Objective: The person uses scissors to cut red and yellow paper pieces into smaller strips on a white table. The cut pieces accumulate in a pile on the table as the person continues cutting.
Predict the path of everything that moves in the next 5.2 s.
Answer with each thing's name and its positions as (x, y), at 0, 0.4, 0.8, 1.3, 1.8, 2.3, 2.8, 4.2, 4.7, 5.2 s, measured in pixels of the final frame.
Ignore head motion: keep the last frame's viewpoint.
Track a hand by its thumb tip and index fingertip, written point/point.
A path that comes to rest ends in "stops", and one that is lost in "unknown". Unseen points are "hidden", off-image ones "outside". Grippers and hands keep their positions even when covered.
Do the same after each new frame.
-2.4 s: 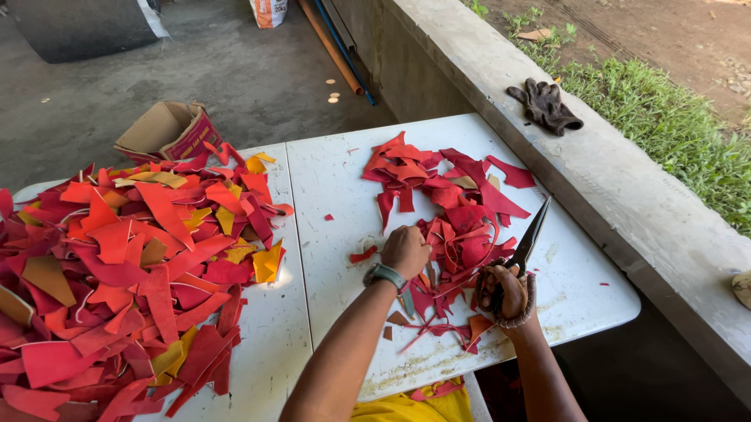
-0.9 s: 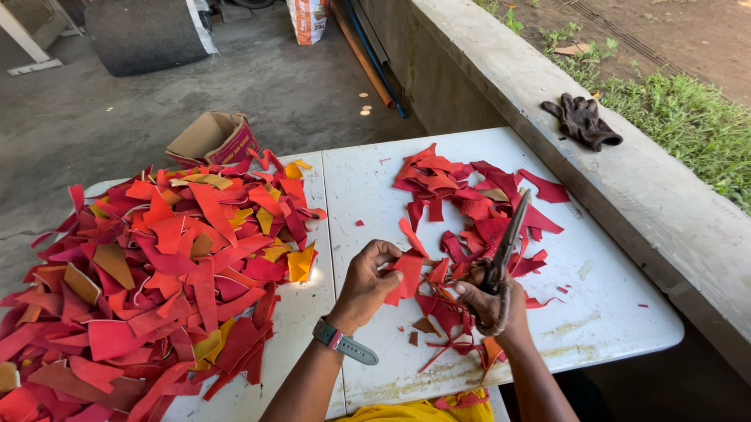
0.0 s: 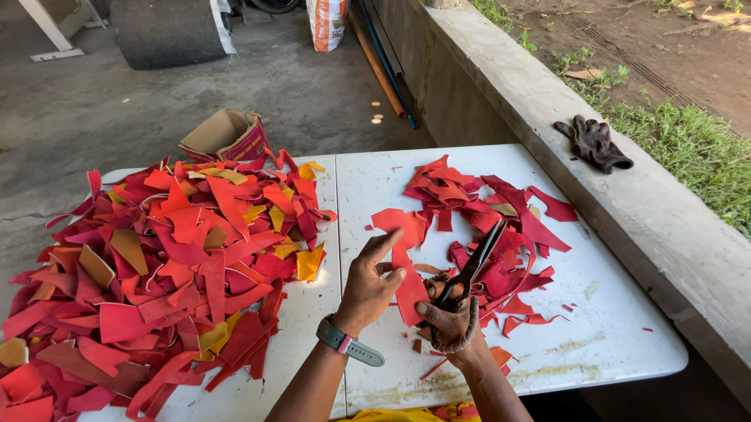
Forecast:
large black scissors: (466, 278) (464, 280) (503, 245) (491, 252) (484, 285) (421, 326) (411, 317) (419, 308) (432, 309) (408, 327)
wide orange-red scrap: (404, 256) (402, 256) (424, 275) (426, 282) (401, 256) (377, 232) (387, 226) (411, 237) (432, 256) (407, 216)
left hand: (403, 268)/(403, 228) (400, 270)/(398, 228) (410, 309)/(423, 268) (416, 305)/(414, 271) (390, 264)/(401, 242) (372, 253)/(369, 215) (379, 243)/(382, 214) (413, 254)/(414, 222) (426, 277)/(432, 239) (392, 230)/(406, 197)
right hand: (421, 304)/(429, 295) (425, 303)/(432, 291) (458, 255)/(462, 255) (441, 271)/(451, 266) (447, 310)/(455, 311) (414, 356)/(412, 356) (401, 344)/(400, 349) (404, 317)/(406, 329) (420, 312)/(415, 321) (402, 342)/(399, 356)

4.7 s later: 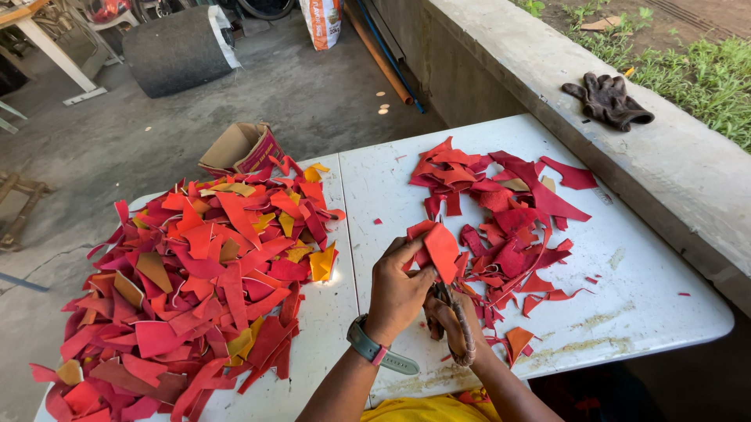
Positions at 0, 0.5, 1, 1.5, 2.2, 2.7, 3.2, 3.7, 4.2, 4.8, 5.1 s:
large black scissors: (447, 298) (422, 320) (439, 284) (446, 288) (451, 293) (471, 291) (530, 268) (527, 269) (533, 267) (519, 251) (520, 234)
wide orange-red scrap: (434, 246) (401, 208) (421, 240) (424, 245) (431, 254) (351, 237) hidden hidden hidden hidden hidden
left hand: (431, 267)/(432, 229) (388, 225)/(398, 189) (425, 255)/(420, 221) (430, 261)/(423, 227) (438, 270)/(433, 235) (358, 245)/(349, 220) (450, 232)/(441, 218) (466, 217)/(464, 217) (461, 246)/(460, 233) (442, 259)/(441, 253) (442, 283)/(447, 283)
right hand: (434, 303)/(431, 312) (416, 336)/(416, 350) (434, 311)/(423, 322) (435, 308)/(429, 319) (437, 307)/(436, 323) (452, 303)/(455, 321) (511, 275)/(506, 291) (505, 272)/(502, 287) (496, 275)/(498, 280) (465, 267)/(483, 256) (463, 245)/(483, 243)

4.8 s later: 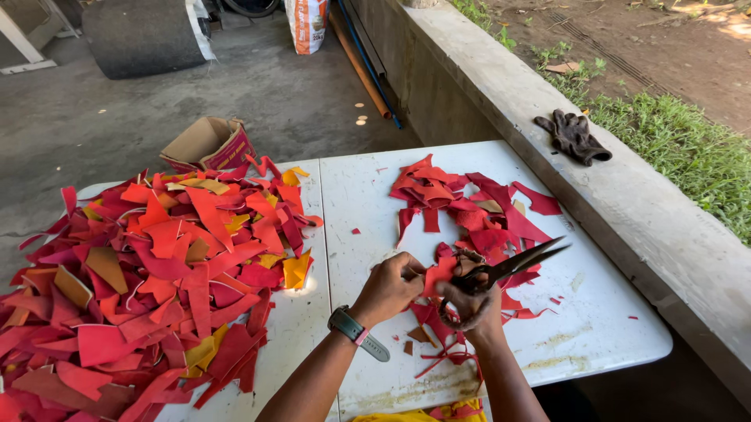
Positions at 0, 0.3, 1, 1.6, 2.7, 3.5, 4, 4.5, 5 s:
large black scissors: (493, 273) (495, 257) (449, 273) (471, 255) (451, 292) (403, 322) (407, 320) (410, 319) (415, 320)
long orange-red scrap: (439, 274) (436, 274) (393, 265) (393, 284) (383, 287) (370, 246) (378, 247) (388, 262) (394, 281)
left hand: (420, 276)/(418, 271) (418, 300)/(423, 300) (394, 279)/(389, 269) (373, 284)/(367, 284) (381, 297)/(385, 250) (373, 260)/(363, 202) (380, 263)/(373, 205) (386, 268)/(383, 221) (392, 271)/(391, 232)
right hand: (441, 286)/(458, 276) (442, 264)/(460, 263) (413, 286)/(413, 290) (432, 277)/(436, 272) (435, 303)/(430, 312) (393, 347)/(395, 344) (394, 337)/(396, 342) (397, 334)/(397, 343) (397, 330)/(396, 338)

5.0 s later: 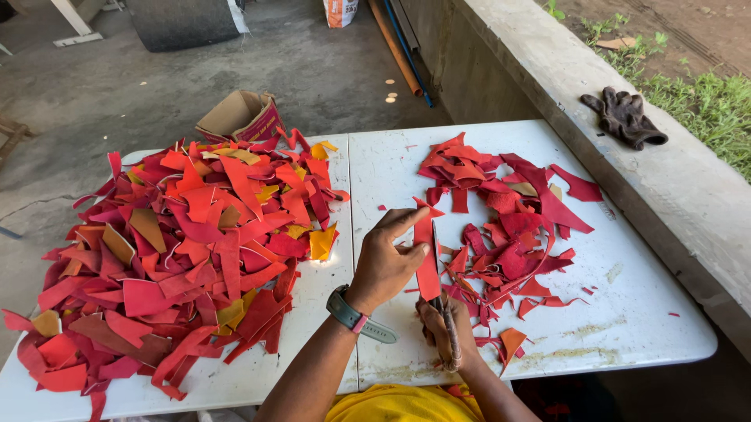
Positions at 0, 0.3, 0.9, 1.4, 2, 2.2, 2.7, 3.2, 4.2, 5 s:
large black scissors: (442, 295) (447, 296) (457, 292) (569, 279) (573, 288) (570, 289) (567, 287) (561, 290) (451, 308) (451, 299)
long orange-red scrap: (426, 254) (432, 263) (445, 265) (306, 164) hidden hidden hidden hidden hidden hidden
small crimson scrap: hidden hidden hidden (468, 307) (468, 307) (468, 307) (461, 291) (438, 288) (436, 254) (434, 235)
left hand: (425, 244)/(427, 204) (430, 254)/(431, 209) (440, 262)/(442, 220) (323, 184)/(312, 161) (419, 301)/(430, 294) (442, 309)/(450, 305) (460, 300)/(459, 279) (428, 286)/(430, 274) (431, 241)/(435, 233) (438, 250)/(438, 226)
right hand: (424, 304)/(422, 312) (425, 302)/(425, 306) (437, 297)/(434, 306) (542, 283)/(538, 298) (553, 285)/(544, 298) (549, 287)/(541, 300) (545, 287)/(537, 301) (538, 285)/(531, 301) (433, 328)/(431, 336) (438, 318)/(436, 323)

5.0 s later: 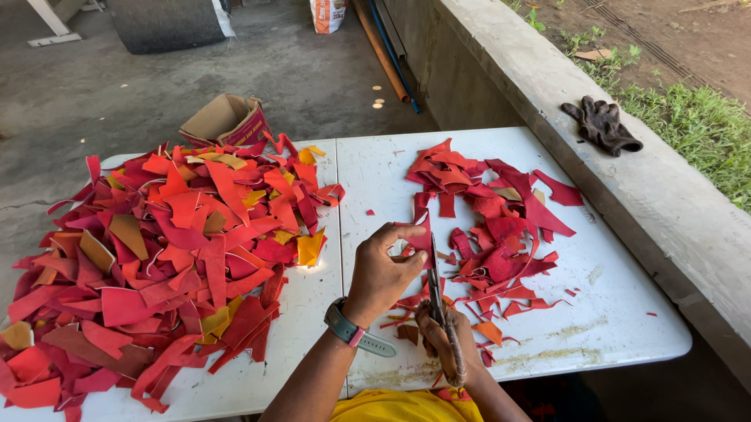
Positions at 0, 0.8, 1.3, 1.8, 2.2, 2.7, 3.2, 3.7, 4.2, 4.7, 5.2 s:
large black scissors: (437, 302) (449, 301) (532, 287) (531, 297) (537, 299) (508, 286) (489, 265) (488, 259) (475, 259) (444, 291) (429, 291)
small crimson scrap: (420, 238) (437, 275) hidden hidden hidden hidden hidden hidden hidden hidden hidden
angular crimson scrap: hidden hidden hidden hidden hidden (442, 291) (425, 277) (436, 267) (427, 241) (406, 212) (418, 218)
left hand: (423, 254)/(423, 230) (442, 285)/(441, 260) (356, 240)/(340, 205) (466, 277)/(471, 268) (487, 261)/(499, 258) (433, 276)/(441, 273) (424, 281)/(412, 253) (437, 273)/(422, 255) (424, 245)/(416, 236) (405, 230)/(405, 207) (416, 239)/(416, 211)
right hand: (424, 321)/(422, 326) (434, 315)/(430, 328) (508, 300)/(504, 314) (507, 301)/(499, 317) (518, 302)/(506, 312) (468, 298)/(479, 306) (443, 278)/(452, 278) (448, 269)/(449, 272) (438, 267)/(440, 273) (433, 317)/(431, 321) (417, 309)/(417, 313)

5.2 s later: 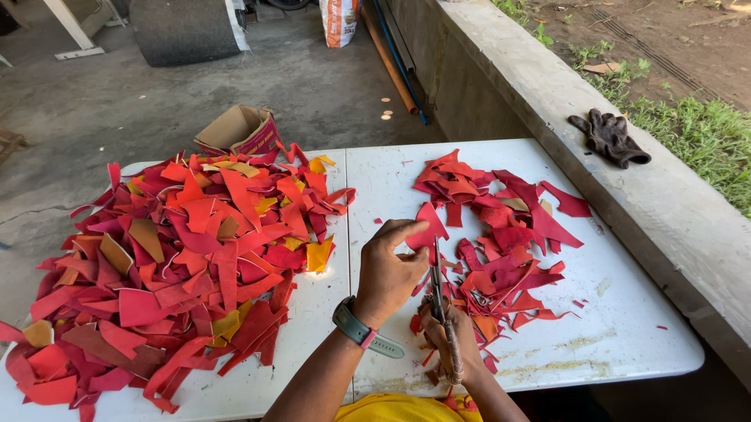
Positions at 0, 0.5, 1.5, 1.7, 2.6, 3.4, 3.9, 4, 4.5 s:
large black scissors: (438, 301) (445, 296) (458, 305) (502, 292) (586, 300) (586, 298) (588, 302) (587, 304) (525, 298)
angular crimson scrap: (427, 229) (433, 249) (433, 268) (316, 187) hidden hidden hidden hidden hidden
bunch of thin red trimmings: hidden hidden (432, 322) (432, 322) (473, 336) (443, 351) stops
large pointed crimson scrap: hidden hidden hidden hidden hidden hidden (510, 280) (518, 280) (447, 263)
left hand: (425, 249)/(425, 221) (436, 267)/(436, 236) (429, 276)/(429, 242) (350, 211)/(345, 186) (452, 332)/(451, 303) (478, 279)/(493, 266) (509, 287)/(500, 275) (512, 291)/(505, 277) (439, 266)/(431, 243)
right hand: (425, 318)/(425, 323) (428, 314)/(429, 321) (442, 311)/(443, 331) (480, 308)/(477, 329) (558, 297)/(552, 307) (560, 297)/(553, 309) (561, 302)/(554, 315) (562, 301)/(554, 312) (496, 307)/(493, 321)

